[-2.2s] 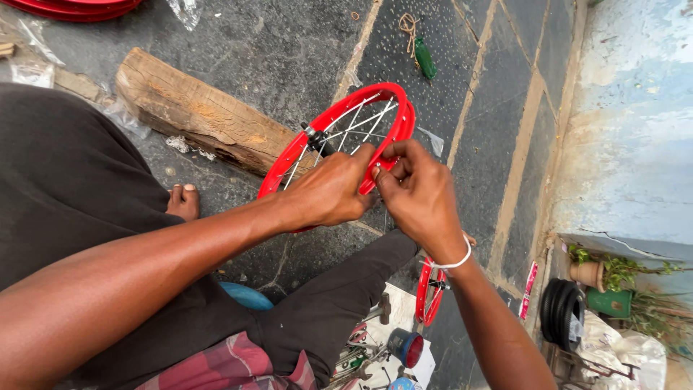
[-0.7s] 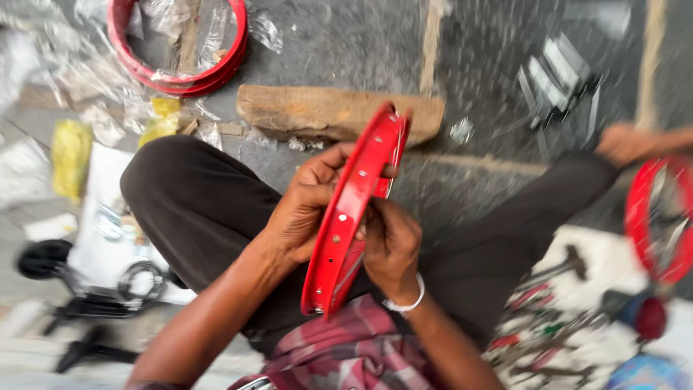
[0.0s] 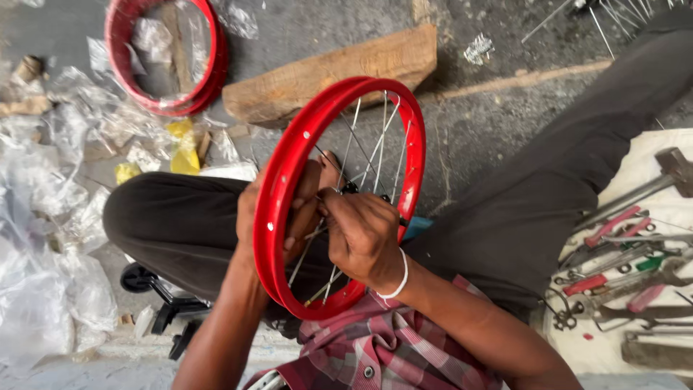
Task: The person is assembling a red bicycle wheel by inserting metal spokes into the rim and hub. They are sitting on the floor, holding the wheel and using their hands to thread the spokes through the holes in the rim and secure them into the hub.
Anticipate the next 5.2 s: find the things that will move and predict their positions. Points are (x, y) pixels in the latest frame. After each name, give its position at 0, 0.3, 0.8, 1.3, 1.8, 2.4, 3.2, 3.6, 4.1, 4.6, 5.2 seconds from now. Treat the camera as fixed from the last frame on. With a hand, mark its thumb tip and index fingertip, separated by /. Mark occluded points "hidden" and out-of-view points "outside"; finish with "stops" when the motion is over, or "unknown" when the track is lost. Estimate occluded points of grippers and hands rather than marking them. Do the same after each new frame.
red spoked bicycle wheel: (340, 197) (341, 198) (346, 199) (339, 175) (306, 75) (307, 31) (306, 48) (300, 60) (296, 79) (302, 87) (308, 91)
small silver spoke nipple: hidden hidden hidden hidden hidden hidden hidden outside (307, 61) (302, 72) (310, 68)
left hand: (284, 175)/(305, 173) (287, 182)/(314, 154) (290, 182)/(300, 165) (346, 234)/(318, 199) (346, 87)/(307, 62) (346, 90)/(314, 53) (347, 88)/(320, 65) (356, 88)/(330, 64) (351, 94)/(329, 66) (343, 85)/(335, 69) (350, 83)/(341, 66)
right hand: (339, 208)/(329, 192) (342, 209)/(332, 195) (334, 198)/(331, 189) (322, 170)/(331, 169) (470, 87)/(479, 79) (462, 74)/(464, 70) (441, 81)/(443, 68) outside (312, 60)/(292, 20) (304, 70)/(310, 60) (314, 67)/(323, 57)

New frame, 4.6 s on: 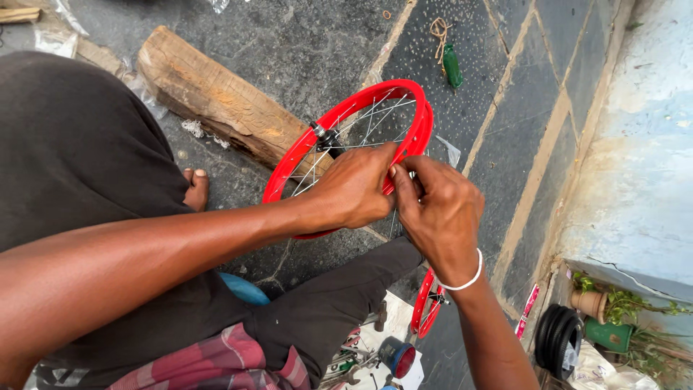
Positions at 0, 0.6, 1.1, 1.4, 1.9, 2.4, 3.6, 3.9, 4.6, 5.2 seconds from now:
red spoked bicycle wheel: (346, 155) (342, 157) (340, 155) (341, 154) (341, 169) (318, 249) (347, 250) (345, 250) (341, 248) (319, 233)
left hand: (389, 188)/(385, 171) (388, 187)/(384, 169) (385, 185)/(383, 167) (386, 185)/(382, 166) (399, 195)/(388, 154) (267, 197)/(270, 180) (270, 225)/(291, 213) (268, 225)/(288, 212) (286, 215)/(280, 186) (264, 264)/(233, 183)
right hand: (398, 171)/(404, 168) (394, 169)/(401, 168) (392, 169)/(398, 165) (399, 170)/(402, 167) (403, 159)/(405, 158) (387, 184)/(363, 198) (409, 198)/(377, 206) (408, 200)/(376, 207) (405, 200)/(378, 205) (349, 286)/(395, 251)

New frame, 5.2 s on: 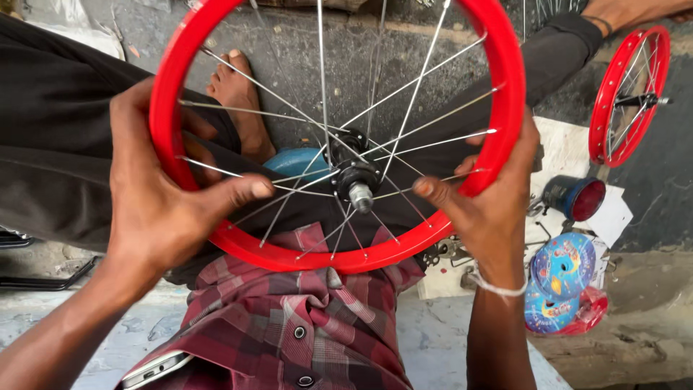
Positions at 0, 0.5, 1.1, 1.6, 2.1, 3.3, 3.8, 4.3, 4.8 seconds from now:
red spoked bicycle wheel: (341, 125) (354, 125) (379, 184) (361, 67) (365, 102) (347, 95) (353, 101) (360, 87) (322, 87)
left hand: (269, 185)/(178, 97) (297, 171)/(184, 65) (181, 34)/(198, 46) (237, 125)/(222, 45) (289, 156)/(222, 85) (255, 95)/(238, 91) (309, 120)/(221, 73) (298, 75)/(254, 35) (238, 108)/(196, 125)
right hand: (416, 187)/(509, 113) (406, 187)/(535, 127) (615, 296)/(583, 233) (474, 135)/(517, 94) (405, 156)/(525, 104) (441, 131)/(475, 96) (380, 167)/(478, 130) (420, 146)/(466, 118) (372, 155)/(385, 135)

